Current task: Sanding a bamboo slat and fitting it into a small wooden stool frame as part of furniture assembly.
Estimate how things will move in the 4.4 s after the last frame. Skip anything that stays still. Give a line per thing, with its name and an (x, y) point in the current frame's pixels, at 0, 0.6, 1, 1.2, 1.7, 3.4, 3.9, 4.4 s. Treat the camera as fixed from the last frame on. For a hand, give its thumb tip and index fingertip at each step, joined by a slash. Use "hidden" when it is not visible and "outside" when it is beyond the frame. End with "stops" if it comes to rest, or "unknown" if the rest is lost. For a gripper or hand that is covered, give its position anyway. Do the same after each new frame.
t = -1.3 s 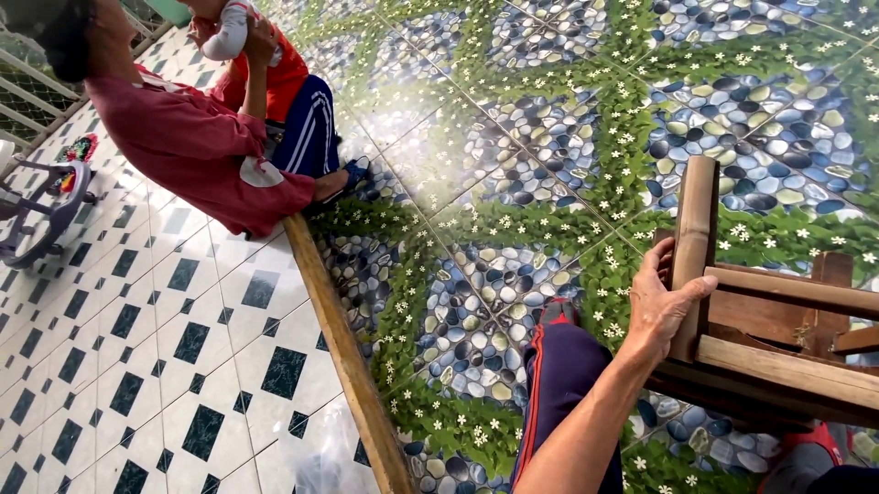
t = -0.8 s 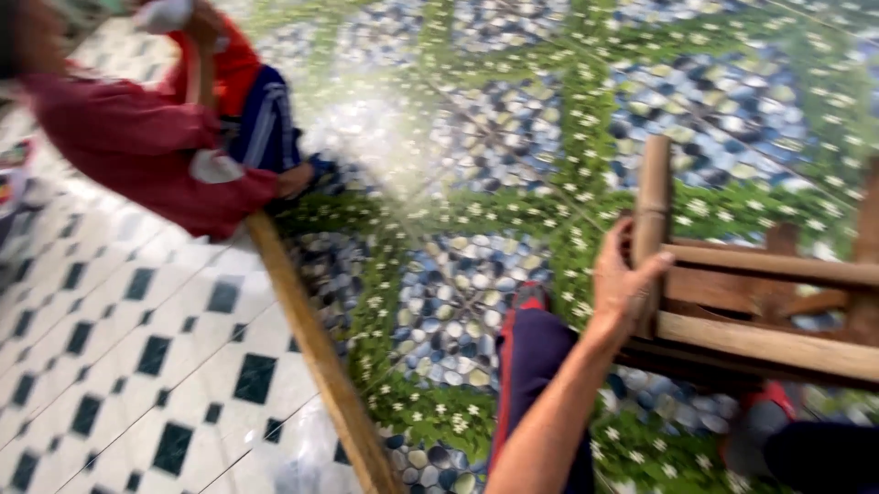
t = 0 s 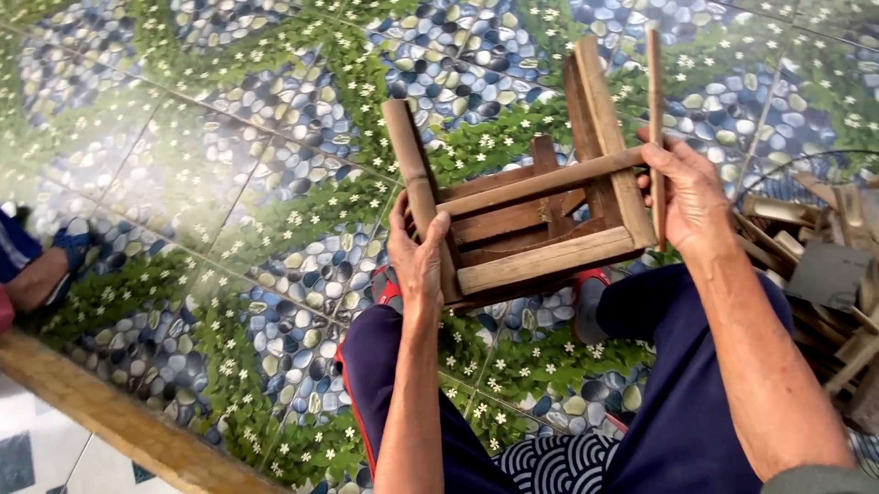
loose bamboo slat: (657, 137) (658, 121) (660, 148) (662, 158) (666, 165) (660, 163) (667, 161) (667, 160)
right hand: (645, 147)/(641, 132) (644, 153)/(640, 140) (649, 160)/(642, 144) (651, 164)/(646, 146) (651, 171)/(648, 152) (631, 178)/(644, 152) stops

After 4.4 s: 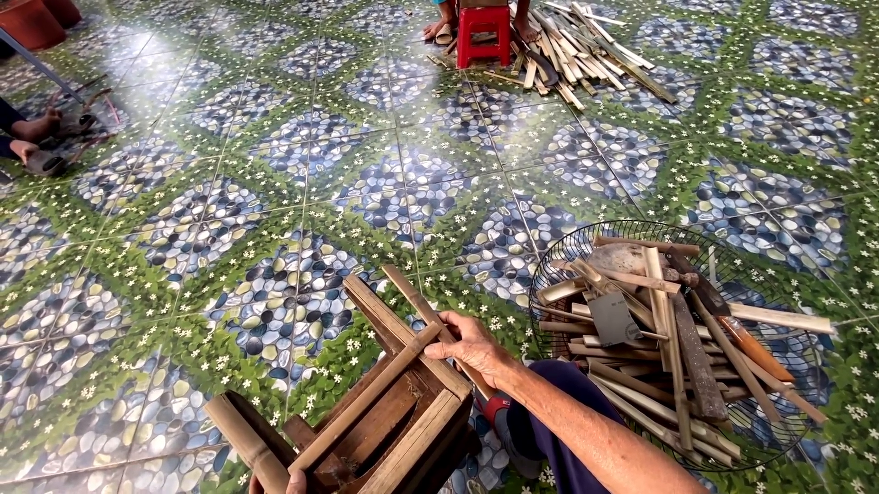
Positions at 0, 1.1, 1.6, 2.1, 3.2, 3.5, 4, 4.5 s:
left hand: (234, 439)/(207, 436) (298, 470)/(262, 471) (293, 476)/(255, 474) (294, 476)/(257, 474) (295, 465)/(255, 467) stops
right hand: (421, 352)/(427, 328) (431, 353)/(427, 333) (435, 350)/(429, 327) (436, 335)/(431, 319) (430, 323)/(433, 311) stops

